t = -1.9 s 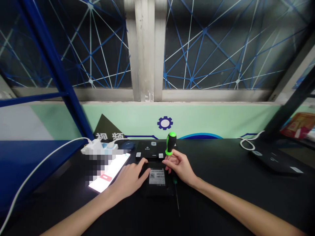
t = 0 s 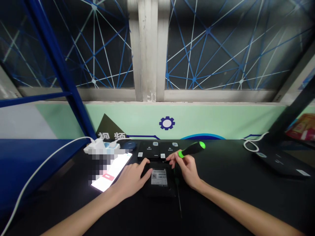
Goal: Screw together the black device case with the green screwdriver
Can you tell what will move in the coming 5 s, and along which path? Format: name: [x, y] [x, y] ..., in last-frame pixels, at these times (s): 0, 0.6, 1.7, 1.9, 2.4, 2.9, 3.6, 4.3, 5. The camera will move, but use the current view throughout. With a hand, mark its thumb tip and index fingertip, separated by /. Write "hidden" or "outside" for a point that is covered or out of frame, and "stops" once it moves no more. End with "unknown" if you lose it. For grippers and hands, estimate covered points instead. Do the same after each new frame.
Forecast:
bright green and black screwdriver: [185, 152] [186, 165] [188, 160] [189, 159] [195, 159] [192, 155] [168, 149] stops
black device case with white label: [160, 181] [160, 181] [159, 191] [159, 191] [158, 182] stops
left hand: [151, 168]/[149, 164] [152, 168]/[155, 160] [151, 178]/[142, 188] [152, 176]/[155, 167] [149, 168]/[148, 164] stops
right hand: [174, 154]/[171, 161] [171, 157]/[168, 167] [176, 150]/[174, 163] [176, 150]/[175, 164] [181, 150]/[184, 163] [175, 148]/[179, 163] [158, 161]/[166, 159] [164, 160]/[166, 164] [165, 159]/[165, 162]

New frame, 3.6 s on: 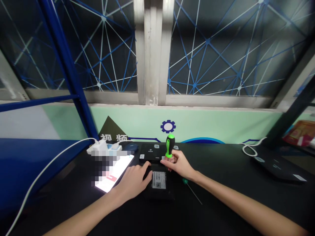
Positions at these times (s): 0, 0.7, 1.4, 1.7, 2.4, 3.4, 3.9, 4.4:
bright green and black screwdriver: [169, 152] [170, 153] [169, 152] [173, 155] [172, 155] [179, 150] [188, 170] [188, 169]
left hand: [151, 170]/[150, 167] [151, 171]/[150, 168] [151, 171]/[150, 167] [152, 171]/[150, 167] [152, 171]/[150, 168] [152, 171]/[151, 168] [153, 172]/[155, 163] [154, 172]/[157, 165]
right hand: [160, 163]/[167, 162] [165, 162]/[167, 166] [167, 161]/[166, 165] [164, 164]/[168, 165] [165, 163]/[166, 164] [175, 156]/[168, 157] [174, 159]/[171, 173] [174, 159]/[172, 174]

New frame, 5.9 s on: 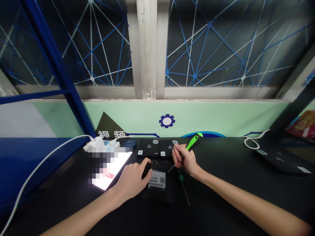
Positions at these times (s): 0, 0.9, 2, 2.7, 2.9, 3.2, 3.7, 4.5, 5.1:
bright green and black screwdriver: [188, 148] hidden [173, 156] [174, 155] [174, 156] [174, 156] [176, 155] [176, 155] [175, 153]

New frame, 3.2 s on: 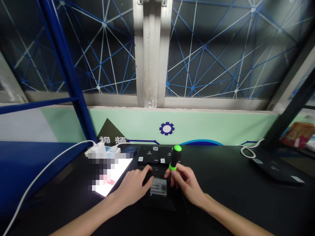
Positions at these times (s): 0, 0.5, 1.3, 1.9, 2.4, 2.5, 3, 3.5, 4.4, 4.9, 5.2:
bright green and black screwdriver: [174, 163] [176, 162] [176, 162] [175, 160] [174, 162] [173, 160] [176, 162] [175, 162] [175, 162] [183, 158] [179, 160]
right hand: [171, 170]/[166, 176] [169, 169]/[172, 172] [169, 170]/[171, 174] [170, 168]/[170, 171] [168, 173]/[173, 173] [169, 171]/[170, 173] [168, 171]/[172, 172] [169, 171]/[169, 173] [171, 171]/[171, 173] [176, 165]/[173, 168] [175, 167]/[171, 171]

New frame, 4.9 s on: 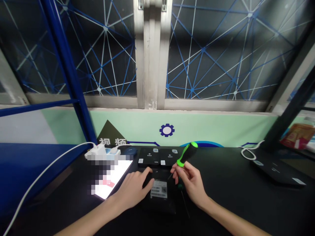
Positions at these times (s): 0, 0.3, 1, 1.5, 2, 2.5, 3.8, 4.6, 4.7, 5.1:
bright green and black screwdriver: [183, 160] [179, 162] [180, 162] [176, 161] [176, 163] [171, 163] [183, 160] [186, 178] stops
left hand: [153, 178]/[151, 174] [153, 178]/[152, 174] [153, 178]/[151, 174] [153, 178]/[151, 173] [153, 178]/[152, 173] [153, 178]/[152, 174] [153, 178]/[151, 174] [154, 178]/[157, 172] stops
right hand: [176, 167]/[173, 170] [175, 169]/[171, 173] [175, 169]/[172, 173] [169, 173]/[171, 171] [169, 172]/[167, 172] [168, 175]/[166, 175] [177, 166]/[173, 169] [174, 169]/[167, 178] [174, 169]/[167, 179] [175, 170]/[168, 181]

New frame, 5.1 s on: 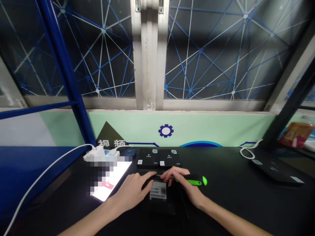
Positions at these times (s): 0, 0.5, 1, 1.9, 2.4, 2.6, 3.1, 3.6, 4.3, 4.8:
bright green and black screwdriver: [187, 180] [192, 174] [198, 163] [191, 167] [196, 172] [196, 173] [192, 179] [191, 181] [191, 184] [193, 194]
black device case with white label: [159, 196] [159, 196] [157, 205] [158, 202] stops
left hand: [153, 179]/[156, 173] [151, 178]/[146, 174] [154, 182]/[152, 181] [158, 194]/[164, 179] [157, 189]/[163, 183] stops
right hand: [174, 170]/[167, 182] [180, 162]/[175, 175] [191, 151]/[187, 166] [182, 159]/[187, 164] [189, 167]/[189, 160] [189, 168]/[189, 161] [187, 168]/[188, 161] [187, 171]/[186, 162] [181, 167]/[185, 164] [174, 172]/[182, 175]

